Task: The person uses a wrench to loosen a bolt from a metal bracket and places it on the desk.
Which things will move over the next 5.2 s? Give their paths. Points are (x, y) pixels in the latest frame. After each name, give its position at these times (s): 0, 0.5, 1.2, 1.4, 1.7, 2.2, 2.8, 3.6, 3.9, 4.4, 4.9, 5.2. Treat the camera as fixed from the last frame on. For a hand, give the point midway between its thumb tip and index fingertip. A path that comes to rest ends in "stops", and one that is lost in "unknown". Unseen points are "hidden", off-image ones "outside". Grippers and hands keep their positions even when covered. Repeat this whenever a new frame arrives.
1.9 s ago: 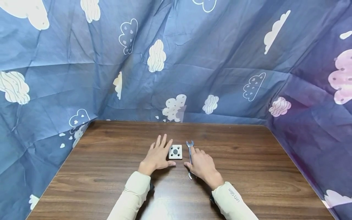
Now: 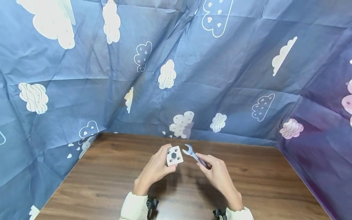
silver open-end wrench: (202, 162) (194, 163) (194, 165) (194, 165) (195, 164) (193, 162) (191, 163) (194, 164) (196, 164) (218, 162) (215, 170) (213, 171)
left hand: (179, 155) (180, 154) (182, 156) (183, 157) (184, 161) (181, 153) (181, 150) (183, 158) (185, 161) (181, 157) stops
right hand: (202, 159) (196, 163) (194, 164) (195, 164) (197, 165) (196, 161) (193, 162) (195, 164) (197, 166) (222, 160) (222, 175) (222, 177)

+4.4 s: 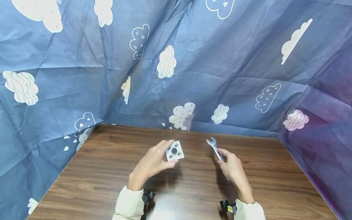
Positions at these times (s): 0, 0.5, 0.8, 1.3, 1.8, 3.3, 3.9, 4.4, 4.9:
square metal bracket: (174, 151) (175, 152) (175, 153) (176, 154) (180, 156) stops
silver open-end wrench: (221, 158) (217, 166) (215, 167) stops
black hex bolt: (174, 151) (175, 152) (175, 152) (176, 154) (180, 155) (185, 158) stops
left hand: (181, 151) (182, 152) (182, 152) (183, 154) (187, 155) (192, 156) (188, 159) stops
right hand: (223, 154) (223, 169) (223, 171) (216, 160) (194, 157) (190, 158) stops

